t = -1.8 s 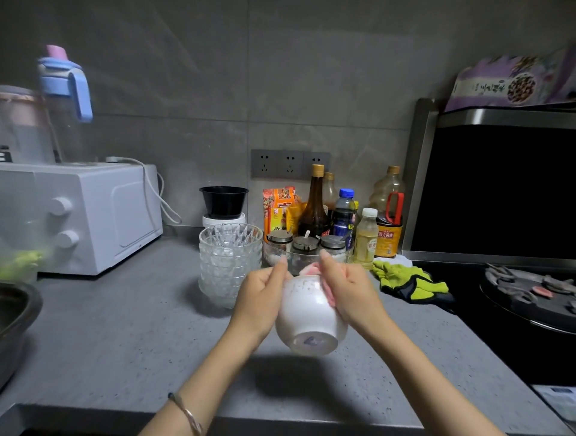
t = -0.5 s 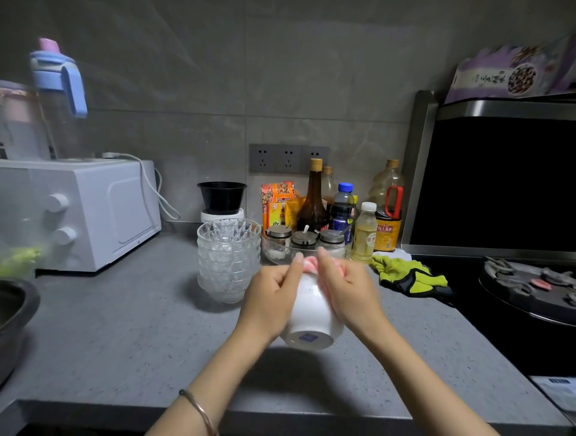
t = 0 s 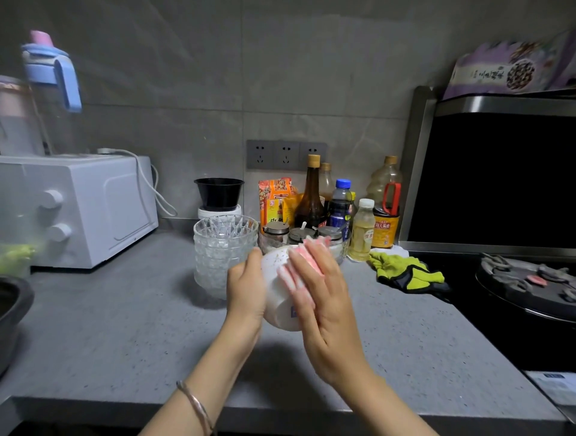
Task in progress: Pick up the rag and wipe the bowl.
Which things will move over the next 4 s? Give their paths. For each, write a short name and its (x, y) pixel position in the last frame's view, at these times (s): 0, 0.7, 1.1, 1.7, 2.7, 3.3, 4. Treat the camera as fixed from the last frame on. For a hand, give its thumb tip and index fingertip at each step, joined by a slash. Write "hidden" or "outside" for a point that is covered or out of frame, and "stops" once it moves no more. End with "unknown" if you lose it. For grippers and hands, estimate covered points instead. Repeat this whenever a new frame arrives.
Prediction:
white ceramic bowl: (284, 289) (308, 294) (302, 312) (301, 286) (303, 293) (308, 289) (318, 287)
pink and white striped rag: (301, 268) (332, 260) (314, 291) (295, 322) (310, 315) (314, 309) (304, 321)
left hand: (257, 246)/(275, 262) (272, 262)/(297, 285) (283, 284)/(299, 296) (272, 275)/(282, 264) (292, 296)/(298, 269) (298, 287)/(299, 260) (303, 290)/(305, 263)
right hand: (298, 282)/(290, 246) (343, 241)/(312, 258) (307, 268)/(307, 264) (285, 347)/(282, 329) (311, 346)/(303, 339) (328, 353)/(312, 335) (299, 327)/(292, 324)

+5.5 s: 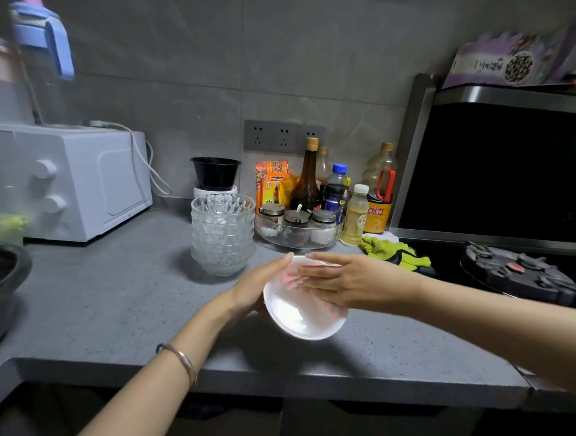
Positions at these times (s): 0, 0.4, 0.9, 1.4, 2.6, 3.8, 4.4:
white ceramic bowl: (304, 301) (305, 277) (304, 279) (295, 282) (264, 294) (288, 288) (286, 281)
pink and white striped rag: (306, 286) (301, 294) (290, 289) (278, 292) (280, 279) (321, 267) (319, 260)
left hand: (293, 255)/(311, 270) (282, 245)/(299, 249) (279, 247)/(297, 253) (271, 249)/(291, 260) (238, 243)/(243, 269) (262, 234)/(279, 252) (258, 225)/(277, 247)
right hand: (352, 298)/(320, 289) (316, 320)/(287, 282) (283, 340)/(268, 289) (280, 336)/(275, 301) (284, 272)/(262, 256) (309, 250)/(295, 272) (310, 246)/(292, 264)

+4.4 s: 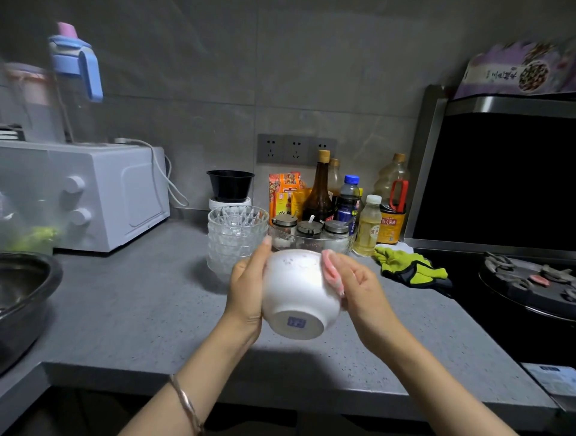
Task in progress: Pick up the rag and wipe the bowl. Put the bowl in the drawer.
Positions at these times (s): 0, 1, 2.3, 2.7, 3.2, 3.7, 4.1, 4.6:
white ceramic bowl: (300, 293) (302, 305) (310, 296) (288, 275) (282, 273) (277, 269) (273, 273) (249, 292)
pink and white striped rag: (332, 272) (320, 273) (328, 258) (329, 274) (298, 270) (293, 286) (285, 292) (321, 336)
left hand: (272, 238)/(290, 259) (303, 236)/(297, 282) (295, 246)/(312, 258) (258, 248)/(280, 254) (254, 247)/(276, 257) (248, 242)/(266, 252) (243, 245)/(260, 255) (222, 260)/(234, 266)
right hand: (323, 258)/(305, 276) (308, 256)/(303, 277) (325, 241)/(307, 260) (326, 260)/(305, 251) (294, 273)/(293, 238) (299, 286)/(293, 250) (289, 294)/(286, 256) (316, 333)/(312, 320)

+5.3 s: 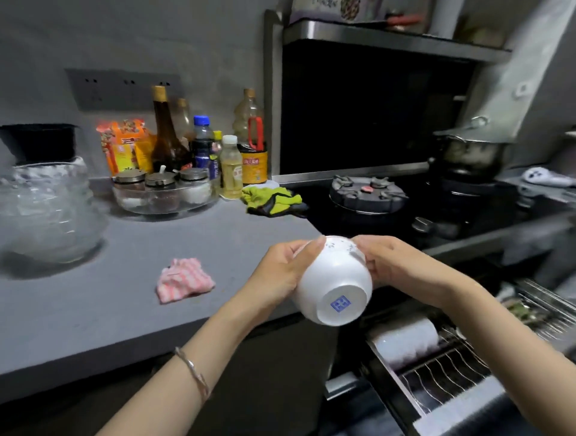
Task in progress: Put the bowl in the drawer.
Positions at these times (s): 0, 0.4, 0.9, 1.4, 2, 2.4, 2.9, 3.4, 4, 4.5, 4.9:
white ceramic bowl: (331, 280) (497, 331) (491, 323) (463, 321) (445, 329) (444, 326) (446, 327) (445, 328) (441, 330) (451, 335) (451, 335)
left hand: (326, 235)/(334, 260) (467, 294)/(471, 295) (454, 339)/(439, 314) (457, 344)/(436, 317) (454, 348)/(437, 322) (454, 350)/(439, 319) (447, 353)/(432, 326) (445, 355)/(430, 329) (446, 352)/(429, 333) (478, 324)/(468, 302) (409, 282)/(400, 266)
right hand: (348, 243)/(333, 260) (515, 311)/(508, 322) (499, 308)/(499, 312) (465, 306)/(462, 309) (441, 312)/(441, 321) (438, 319)/(436, 322) (439, 316)/(438, 322) (436, 317)/(434, 323) (441, 324)/(443, 326) (498, 312)/(494, 298) (429, 277)/(428, 244)

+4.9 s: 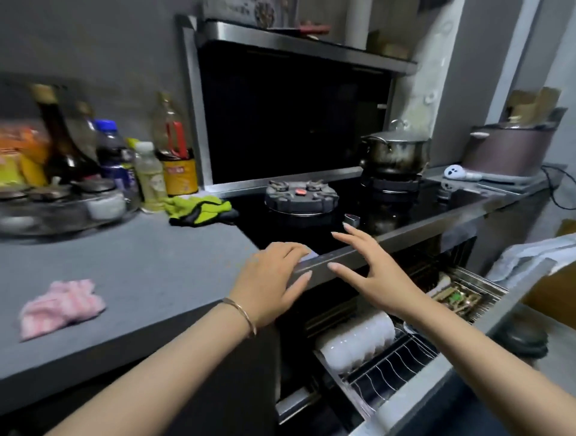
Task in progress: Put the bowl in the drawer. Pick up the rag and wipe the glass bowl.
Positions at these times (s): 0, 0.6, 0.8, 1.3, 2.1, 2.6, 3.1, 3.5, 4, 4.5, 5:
pink and white striped rag: (61, 307) (61, 307) (58, 310) (14, 293) outside outside outside outside outside outside outside
left hand: (309, 273)/(306, 258) (9, 314)/(13, 289) (12, 331)/(19, 303) outside outside outside outside outside outside outside outside
right hand: (330, 265)/(328, 231) (48, 315)/(55, 285) (42, 327)/(47, 307) outside outside outside outside outside outside outside outside

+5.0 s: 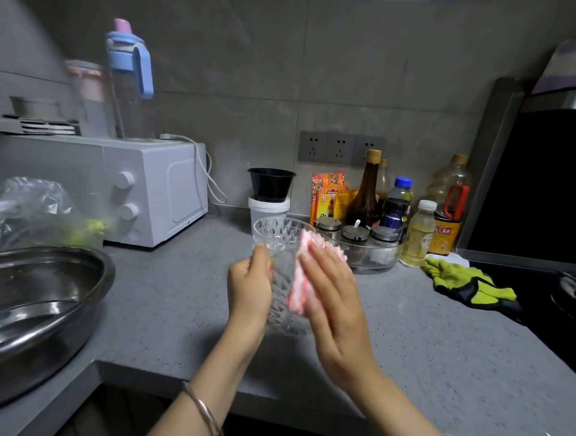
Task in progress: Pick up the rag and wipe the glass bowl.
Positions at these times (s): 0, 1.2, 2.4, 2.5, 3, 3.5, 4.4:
pink and white striped rag: (308, 270) (323, 281) (328, 281) (315, 285) (357, 277) (338, 275) (357, 286)
patterned clear glass bowl: (286, 293) (302, 301) (303, 301) (292, 291) (315, 293) (317, 305) (314, 305)
left hand: (263, 242)/(268, 274) (278, 238)/(282, 282) (277, 241)/(288, 275) (264, 241)/(277, 266) (284, 237)/(291, 259) (314, 241)/(308, 289) (280, 255)/(300, 281)
right hand: (308, 291)/(301, 252) (333, 269)/(315, 246) (336, 265)/(313, 249) (322, 283)/(319, 245) (347, 251)/(332, 255) (339, 244)/(337, 287) (347, 257)/(330, 283)

